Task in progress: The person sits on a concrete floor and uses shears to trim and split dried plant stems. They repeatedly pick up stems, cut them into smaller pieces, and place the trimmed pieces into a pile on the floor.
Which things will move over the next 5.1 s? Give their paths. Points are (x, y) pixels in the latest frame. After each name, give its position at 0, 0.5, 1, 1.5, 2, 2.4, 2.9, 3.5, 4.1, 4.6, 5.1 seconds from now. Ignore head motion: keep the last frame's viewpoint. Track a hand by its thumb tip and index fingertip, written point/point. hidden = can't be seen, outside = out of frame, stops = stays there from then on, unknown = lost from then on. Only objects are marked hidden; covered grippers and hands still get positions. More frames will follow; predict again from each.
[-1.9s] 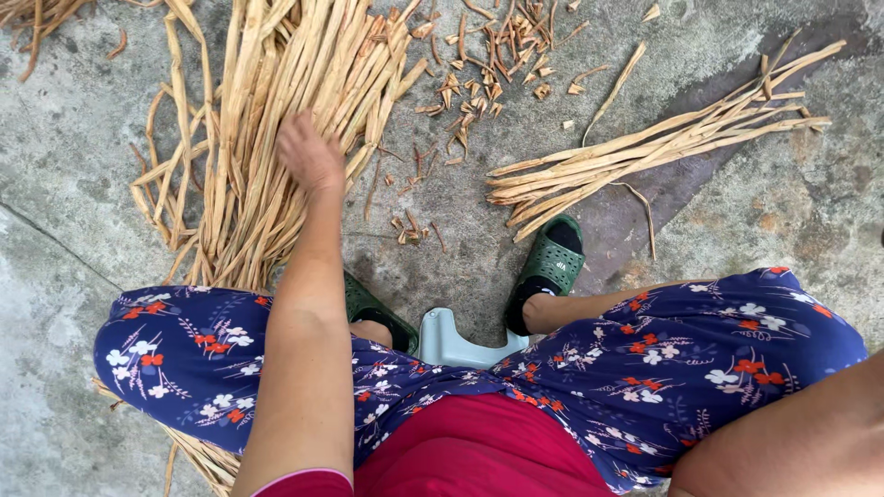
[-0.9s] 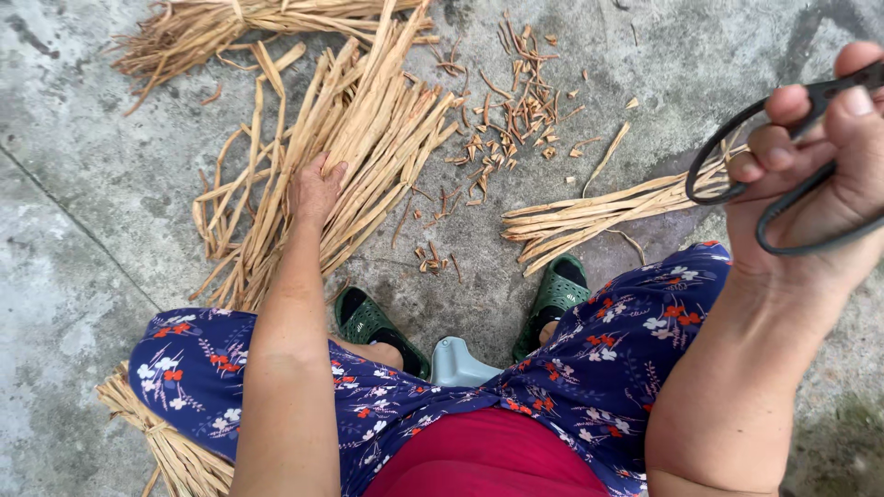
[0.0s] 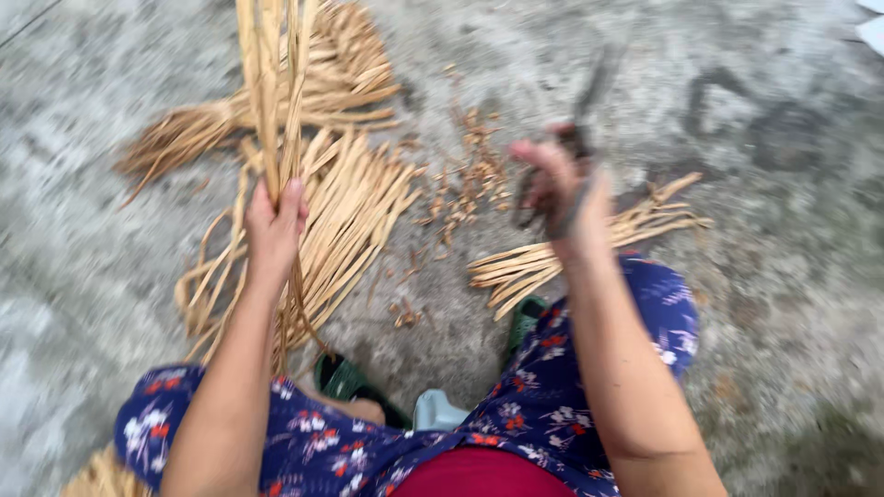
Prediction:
large dark metal shears: (575, 149) (504, 162) (559, 162) (552, 147) (565, 157) (585, 167) (631, 141) (515, 152) (509, 151) (495, 144) (491, 138)
small bunch of dried stems: (280, 179) (464, 179) (488, 189) (481, 200) (471, 225) (473, 229) (464, 222) (452, 224) (444, 217) (455, 218) (458, 216)
left hand: (297, 175)/(301, 175) (441, 259)/(443, 235) (477, 222)/(489, 205) (482, 212)/(491, 218) (481, 233)/(489, 208) (498, 234)/(507, 215) (490, 221)/(505, 212) (450, 206)/(468, 221) (424, 196)/(450, 204) (448, 216)/(458, 221) (465, 200)/(475, 207)
right hand: (531, 150)/(554, 129) (464, 178)/(476, 145) (521, 155)/(537, 118) (514, 165)/(539, 133) (537, 199)/(568, 140) (563, 204)/(585, 152) (584, 176)/(611, 131) (489, 183)/(505, 139) (488, 183)/(498, 138) (476, 165)/(493, 123) (481, 172)/(510, 118)

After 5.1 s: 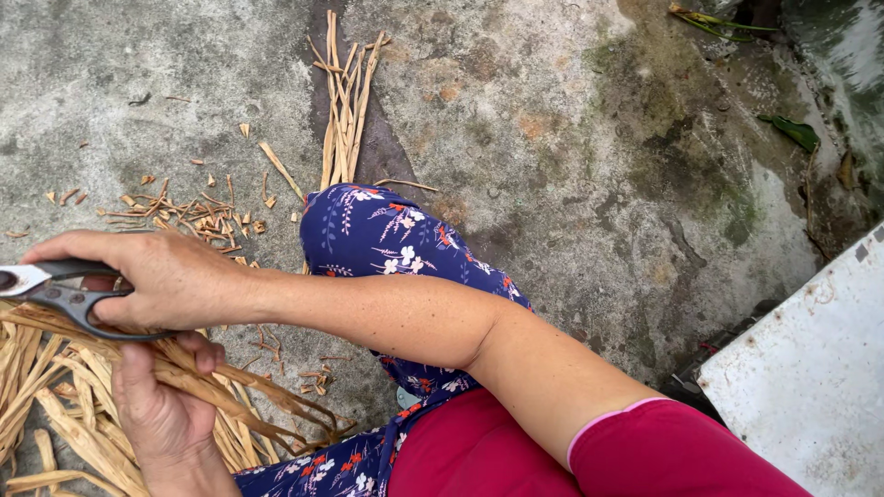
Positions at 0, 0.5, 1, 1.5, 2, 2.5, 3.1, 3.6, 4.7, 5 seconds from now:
large dark metal shears: (48, 287) (61, 286) (341, 123) (397, 190) (120, 297) (48, 359) (84, 445) (103, 441) (52, 399) (55, 377)
small bunch of dried stems: (149, 359) (145, 368) (310, 299) (253, 325) (151, 404) (118, 459) outside outside (124, 457) (129, 449)
left hand: (130, 346)/(157, 327) (118, 341)/(130, 330) (328, 293)/(327, 276) (283, 320)/(270, 302) (151, 381)/(147, 362) (122, 429)/(129, 404) (60, 496)/(60, 473) (61, 482)/(68, 461) (128, 426)/(156, 393) (122, 439)/(124, 395)
right hand: (102, 311)/(29, 254) (90, 311)/(29, 247) (318, 160)/(310, 109) (379, 151)/(381, 155) (105, 330)/(63, 280) (83, 410)/(41, 368) (126, 495)/(66, 432) (137, 490)/(89, 433) (88, 448)/(45, 409) (90, 426)/(51, 394)

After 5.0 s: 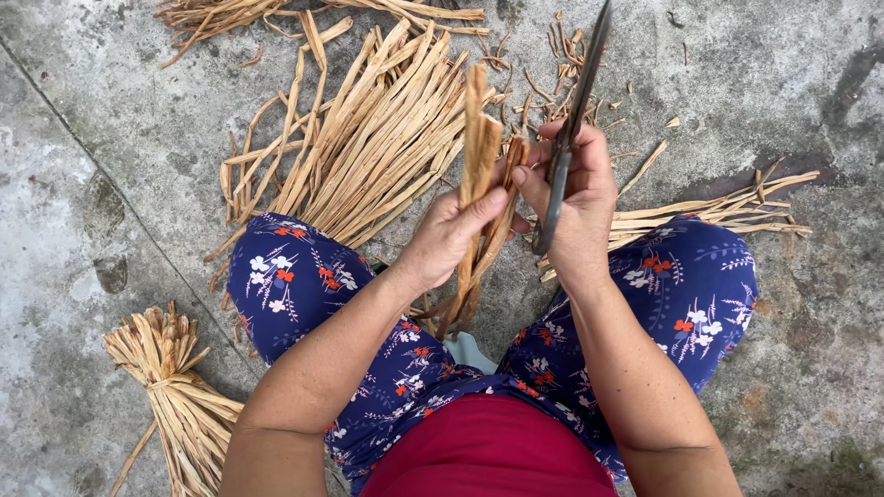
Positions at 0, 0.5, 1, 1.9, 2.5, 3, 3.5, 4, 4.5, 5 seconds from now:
large dark metal shears: (566, 138) (586, 130) (499, 185) (495, 180) (533, 155) (577, 148) (616, 131) (612, 126) (548, 150) (535, 156)
small bunch of dried stems: (482, 200) (474, 198) (441, 181) (449, 183) (454, 183) (470, 195) (489, 217) (434, 196) (451, 212) (453, 213)
left hand: (494, 195)/(516, 174) (499, 197)/(512, 180) (453, 162)/(458, 156) (470, 168)/(472, 161) (473, 174)/(477, 171) (488, 179)/(499, 162) (496, 192)/(526, 192) (419, 147)/(441, 162) (484, 202)/(480, 185) (484, 201)/(479, 194)
right hand: (512, 171)/(545, 136) (525, 169)/(549, 125) (457, 217)/(495, 154) (457, 211)/(483, 172) (480, 193)/(501, 165) (510, 175)/(540, 141) (546, 164)/(570, 126) (558, 179)/(563, 138) (505, 182)/(517, 144) (488, 186)/(509, 152)

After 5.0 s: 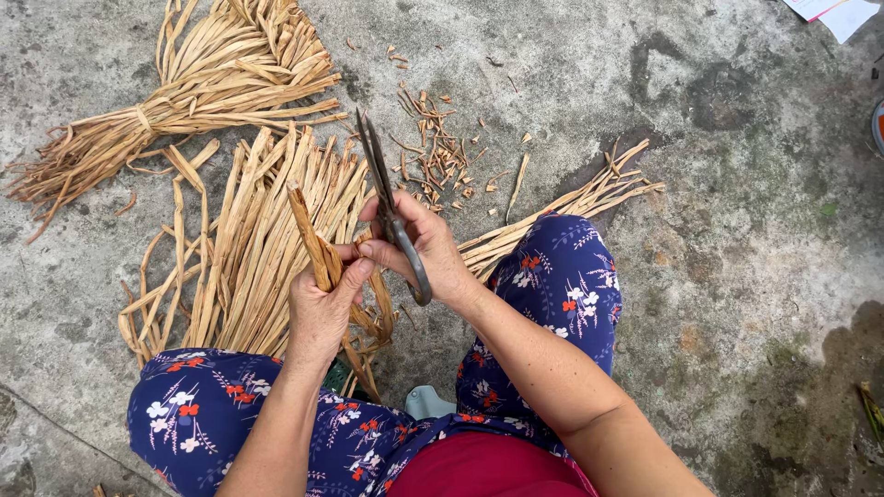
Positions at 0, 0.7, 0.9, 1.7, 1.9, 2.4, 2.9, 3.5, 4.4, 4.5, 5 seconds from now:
large dark metal shears: (389, 213) (381, 228) (364, 246) (359, 254) (357, 252) (360, 252) (365, 254) (412, 221) (411, 190) (407, 196) (376, 240)
small bunch of dried stems: (341, 283) (306, 264) (297, 261) (303, 266) (307, 264) (311, 261) (313, 262) (336, 264) (370, 274) (363, 277) (330, 287)
left hand: (367, 262)/(364, 257) (318, 238)/(320, 226) (311, 234)/(310, 223) (309, 243)/(317, 231) (319, 244)/(324, 233) (323, 238)/(328, 233) (328, 239)/(334, 234) (349, 238)/(356, 227) (374, 260)/(368, 230) (362, 256)/(356, 234) (328, 247)/(328, 238)
right hand: (360, 250)/(367, 217) (359, 279)/(370, 207) (348, 300)/(357, 225) (342, 312)/(352, 232) (339, 309)/(352, 230) (338, 301)/(354, 235) (346, 287)/(354, 237) (372, 260)/(380, 225) (382, 248)/(392, 207) (374, 255)/(386, 213) (354, 288)/(370, 221)

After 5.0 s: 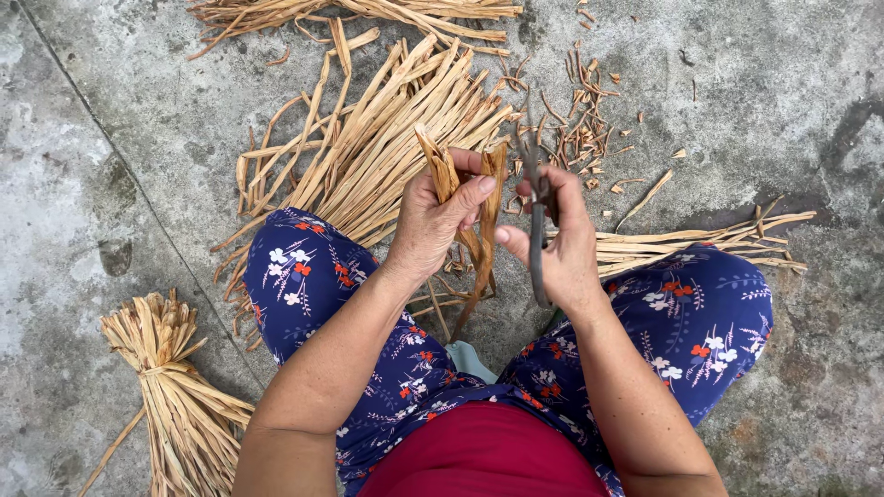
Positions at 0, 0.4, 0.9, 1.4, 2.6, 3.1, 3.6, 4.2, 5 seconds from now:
large dark metal shears: (535, 196) (522, 201) (523, 200) (517, 182) (595, 206) (646, 185) (583, 205) (641, 204) (622, 203)
small bunch of dried stems: (470, 221) (473, 223) (476, 223) (481, 219) (438, 157) (367, 95) (438, 111) (464, 147) (467, 159)
left hand: (489, 182)/(488, 173) (495, 187)/(493, 185) (499, 187)/(494, 184) (502, 184)/(511, 171) (274, 12)/(313, 3) (379, 65)/(400, 51) (462, 121)/(477, 100) (474, 162)/(458, 159) (468, 181)/(488, 175)
right hand: (493, 233)/(534, 175) (479, 240)/(525, 181) (491, 232)/(514, 197) (474, 229)/(504, 175) (579, 193)/(579, 187) (622, 186)/(632, 169) (543, 228)/(574, 183) (595, 231)/(624, 191) (585, 226)/(604, 187)

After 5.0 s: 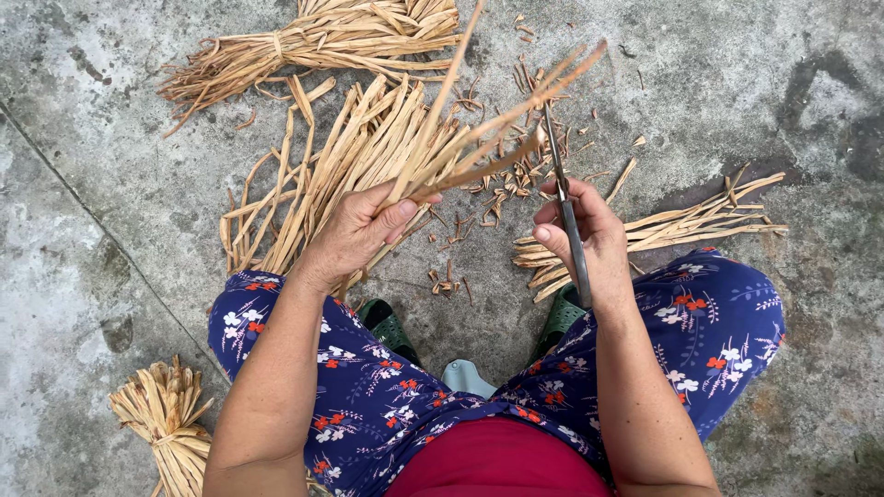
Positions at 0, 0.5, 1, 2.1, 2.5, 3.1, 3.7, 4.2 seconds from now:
large dark metal shears: (565, 202) (537, 211) (566, 196) (556, 196) (561, 188) (558, 181) (573, 171) (454, 230)
small bunch of dried stems: (412, 186) (416, 190) (405, 186) (416, 223) (409, 234) (415, 219) (414, 225) (420, 174)
left hand: (415, 207)/(435, 198) (423, 212)/(439, 195) (410, 203)/(433, 194) (423, 242)/(443, 241) (419, 252)/(439, 254) (420, 235)/(442, 238) (418, 241)/(442, 242) (429, 183)/(449, 196)
right hand: (534, 229)/(547, 189) (525, 245)/(519, 218) (536, 227)/(539, 203) (547, 216)/(534, 197) (545, 205)/(538, 188) (541, 192)/(532, 192) (556, 178)/(547, 177) (415, 277)/(435, 220)

